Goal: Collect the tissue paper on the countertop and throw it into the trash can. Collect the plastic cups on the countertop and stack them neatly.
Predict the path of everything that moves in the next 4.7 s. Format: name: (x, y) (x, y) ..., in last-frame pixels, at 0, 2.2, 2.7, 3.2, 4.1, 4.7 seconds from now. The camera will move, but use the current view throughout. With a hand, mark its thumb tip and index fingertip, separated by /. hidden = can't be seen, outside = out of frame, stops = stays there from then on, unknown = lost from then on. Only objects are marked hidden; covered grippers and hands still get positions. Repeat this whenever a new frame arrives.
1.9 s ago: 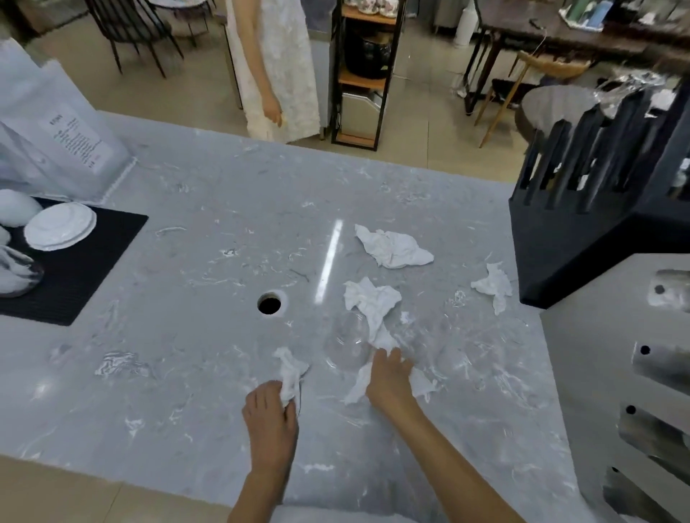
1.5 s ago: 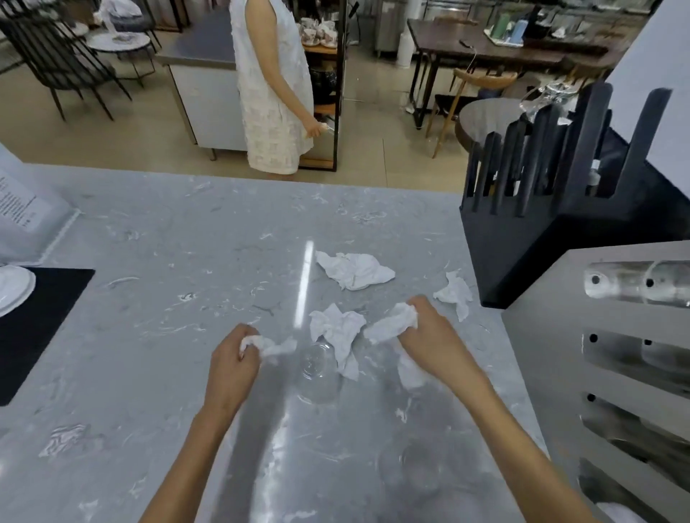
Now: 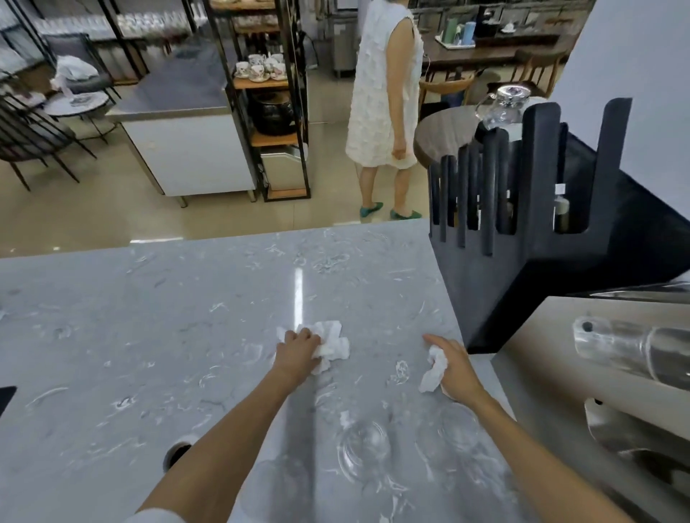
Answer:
crumpled white tissue: (293, 338) outside outside outside outside outside
crumpled white tissue: (434, 372) hidden hidden hidden outside hidden
crumpled white tissue: (313, 345) outside outside outside outside outside
crumpled white tissue: (329, 343) outside outside outside outside outside
small crumpled white tissue: (434, 367) hidden hidden hidden outside hidden
left hand: (319, 357)/(315, 341) outside unknown

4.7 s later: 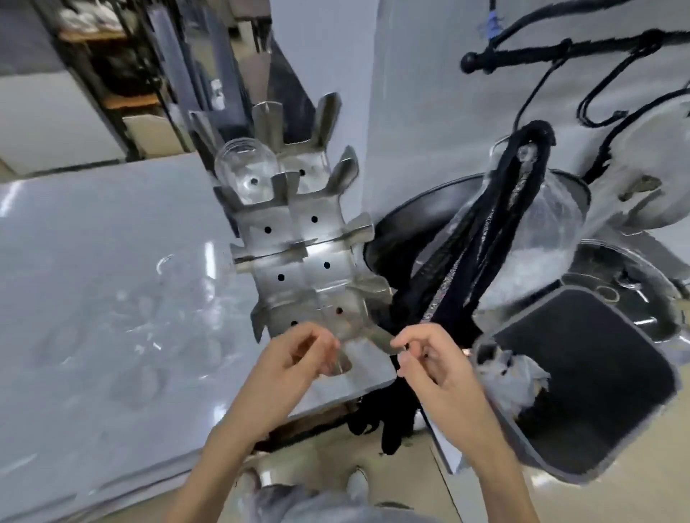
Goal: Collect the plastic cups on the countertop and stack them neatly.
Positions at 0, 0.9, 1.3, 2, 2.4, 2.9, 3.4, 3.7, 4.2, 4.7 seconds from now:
clear plastic cup: (138, 383) (138, 383) (117, 393) outside outside outside outside outside outside outside
clear plastic cup: (63, 343) (63, 343) (63, 343) (16, 384) outside (3, 362) outside (22, 351) (4, 360) (27, 340)
clear plastic cup: (135, 310) (135, 310) (135, 310) (113, 339) (100, 357) (45, 352) outside (52, 347) (32, 357) (55, 337)
clear plastic cup: (202, 354) (202, 354) (202, 354) (202, 354) (202, 354) (176, 322) (151, 292) (45, 332) (5, 353) (33, 334)
clear plastic cup: (194, 278) (194, 278) (194, 278) (194, 278) (194, 278) (194, 278) (194, 278) (196, 277) (199, 275) (12, 326)
left hand: (327, 337)/(338, 358) (55, 386)/(66, 355) (64, 389)/(81, 363) outside outside outside outside outside outside outside
right hand: (400, 356)/(389, 349) (106, 370)/(64, 378) (52, 395)/(71, 347) outside outside/(18, 318) outside (69, 287)/(90, 265) outside (144, 287)/(160, 253) outside

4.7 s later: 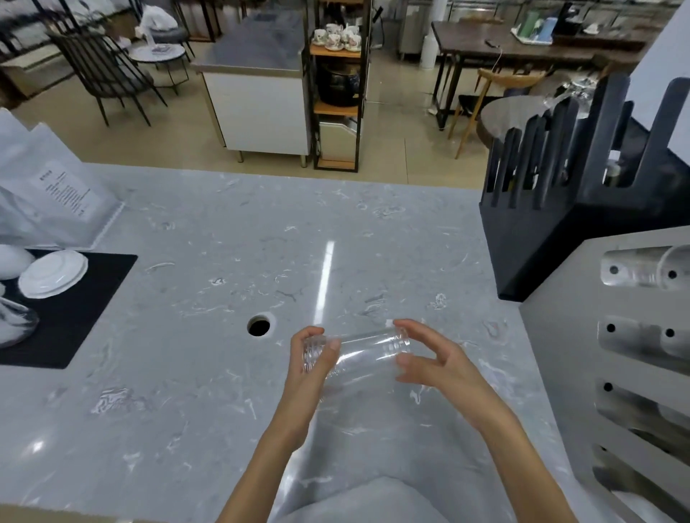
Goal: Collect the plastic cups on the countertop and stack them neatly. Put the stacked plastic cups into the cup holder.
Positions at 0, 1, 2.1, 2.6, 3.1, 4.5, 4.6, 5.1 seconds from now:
clear plastic cup: (345, 356) (419, 401) outside outside outside outside outside outside
clear plastic cup: (349, 355) (421, 402) outside outside outside outside outside outside
clear plastic cup: (354, 354) (419, 404) (675, 359) outside outside (669, 275) (665, 275) (651, 276)
clear plastic cup: (359, 353) (421, 405) (631, 358) outside (662, 346) (645, 275) (641, 275) (628, 275)
clear plastic cup: (372, 350) (429, 407) (685, 371) outside outside (670, 275) (666, 275) (653, 276)
left hand: (336, 343)/(326, 327) (404, 376)/(396, 356) outside outside outside outside outside (689, 277)/(668, 261)
right hand: (395, 358)/(395, 321) (460, 410)/(459, 383) outside outside outside outside stops

